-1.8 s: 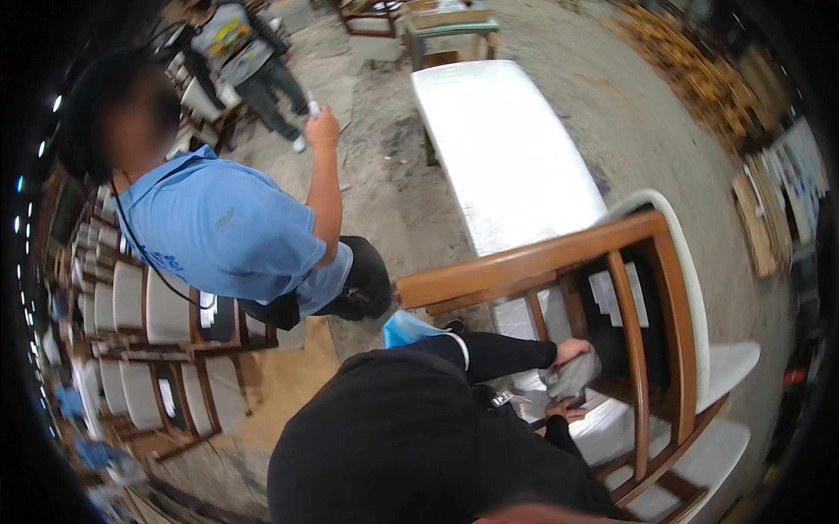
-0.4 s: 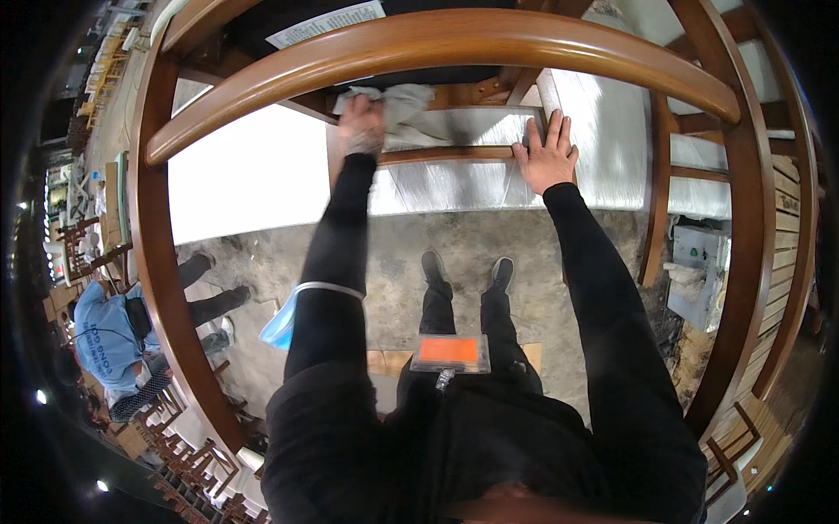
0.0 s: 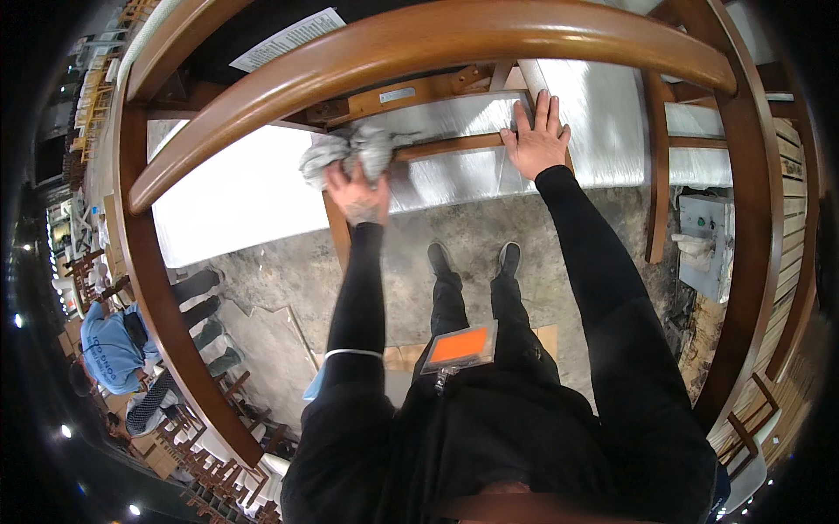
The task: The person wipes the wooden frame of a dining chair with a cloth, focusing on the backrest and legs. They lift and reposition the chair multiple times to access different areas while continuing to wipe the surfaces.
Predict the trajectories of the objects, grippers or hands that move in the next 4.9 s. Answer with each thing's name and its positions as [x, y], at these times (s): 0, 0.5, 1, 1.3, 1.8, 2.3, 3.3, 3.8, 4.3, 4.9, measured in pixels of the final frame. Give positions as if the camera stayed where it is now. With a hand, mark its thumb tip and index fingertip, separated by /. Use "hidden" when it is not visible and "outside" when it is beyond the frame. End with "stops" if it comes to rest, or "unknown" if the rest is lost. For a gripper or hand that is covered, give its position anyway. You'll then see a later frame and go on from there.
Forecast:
grey wiping cloth: [351, 152] [370, 135] [470, 208] [544, 128] [313, 187] [360, 304] [315, 128] [313, 131] [332, 181] [327, 120]
wooden dining chair with pale upholstery: [400, 72] [400, 72] [400, 72] [400, 72] [365, 103] [352, 105] [351, 102] [351, 96] [353, 93] [347, 78]
left hand: [379, 178]/[356, 159] [367, 169]/[359, 149] [490, 248]/[491, 211] [235, 329]/[278, 313] [233, 414]/[204, 346] [236, 419]/[219, 354] [226, 406]/[208, 352] [230, 409]/[212, 346] stops
right hand: [504, 130]/[520, 102] [511, 134]/[523, 105] [471, 211]/[472, 191] [507, 144]/[525, 109] [316, 194]/[307, 179] [348, 279]/[350, 260] [317, 146]/[320, 128] [314, 143]/[308, 131] [324, 202]/[324, 182] [328, 138]/[332, 117]

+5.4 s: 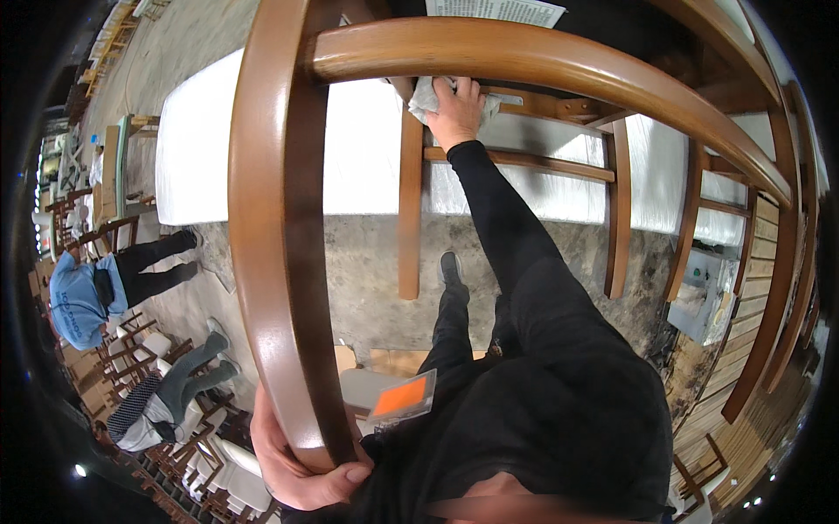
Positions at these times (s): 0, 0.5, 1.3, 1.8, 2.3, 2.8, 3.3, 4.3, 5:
grey wiping cloth: [439, 100] [436, 93] [439, 99] [457, 98] [499, 102] [459, 117] [568, 124] [670, 38] [450, 97]
wooden dining chair with pale upholstery: [498, 79] [489, 69] [489, 63] [502, 76] [514, 77] [539, 81] [547, 84] [594, 80] [586, 76]
left hand: [361, 464]/[303, 363] [373, 460]/[304, 362] [372, 471]/[314, 360] [372, 465]/[302, 353] [363, 463]/[307, 351] [362, 454]/[298, 346] [363, 456]/[297, 340] [355, 438]/[306, 342] [348, 436]/[300, 341]
right hand: [427, 110]/[431, 80] [423, 105]/[441, 80] [429, 110]/[443, 82] [469, 74]/[486, 68] [507, 119]/[503, 100] [473, 142]/[466, 125] [561, 134]/[577, 123] [615, 13]/[668, 41] [438, 55]/[450, 38]

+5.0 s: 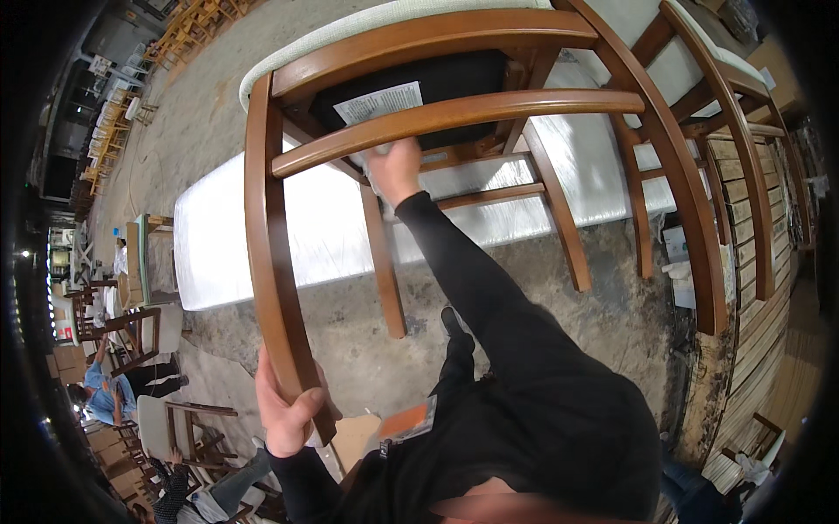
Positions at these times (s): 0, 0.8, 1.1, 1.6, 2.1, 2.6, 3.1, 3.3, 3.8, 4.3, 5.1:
grey wiping cloth: [376, 168] [420, 337] [547, 147] [584, 293] [597, 254] [603, 268] [632, 249] [740, 232] outside outside [243, 313]
wooden dining chair with pale upholstery: [426, 124] [439, 125] [454, 131] [439, 143] [428, 133] [413, 143] [447, 127] [451, 117] [435, 120] [405, 135] [411, 142]
left hand: [319, 392]/[289, 335] [311, 382]/[284, 340] [297, 373]/[289, 342] [271, 345]/[260, 327] [265, 331]/[249, 325] [264, 334]/[248, 322] [289, 331]/[279, 322] [306, 337]/[291, 324] [333, 354]/[305, 316] [345, 335]/[331, 304] [268, 262]/[268, 212]
right hand: [358, 141]/[366, 125] [422, 354]/[412, 339] [525, 173]/[526, 156] [564, 293]/[559, 280] [555, 251]/[558, 266] [545, 288]/[554, 276] [594, 237]/[599, 243] [701, 225]/[694, 204] [568, 6]/[595, 23] [428, 18]/[440, 16] [325, 245]/[316, 233]

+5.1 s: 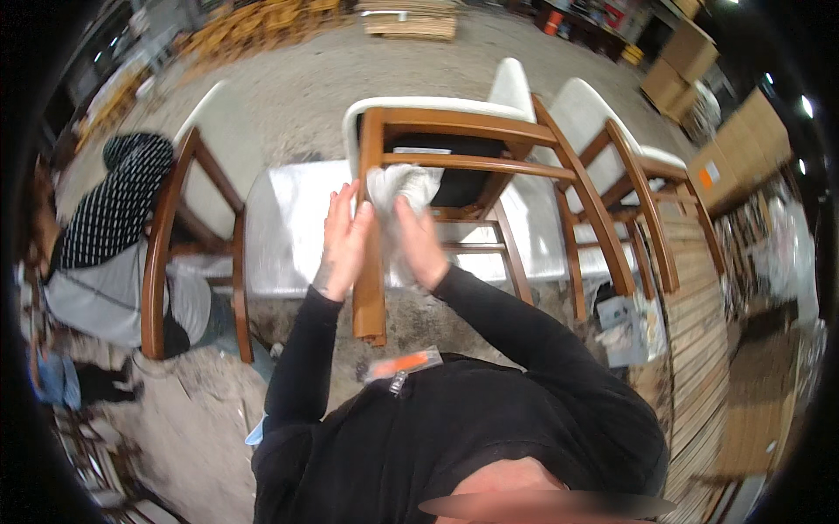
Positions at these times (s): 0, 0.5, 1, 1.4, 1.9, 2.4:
grey wiping cloth: [402, 191] [415, 274] [447, 239] [468, 260] hidden hidden
wooden dining chair with pale upholstery: [452, 177] [453, 188] [461, 190] [478, 198] [595, 222] hidden
left hand: [358, 209]/[353, 188] [392, 219]/[366, 188] [365, 229]/[363, 185] [371, 208]/[372, 178] [610, 181]/[598, 162] [636, 185]/[618, 163]
right hand: [401, 211]/[384, 211] [380, 287]/[386, 280] [427, 265]/[434, 263] [544, 407]/[545, 415] [593, 381]/[589, 385] [582, 415]/[578, 420]

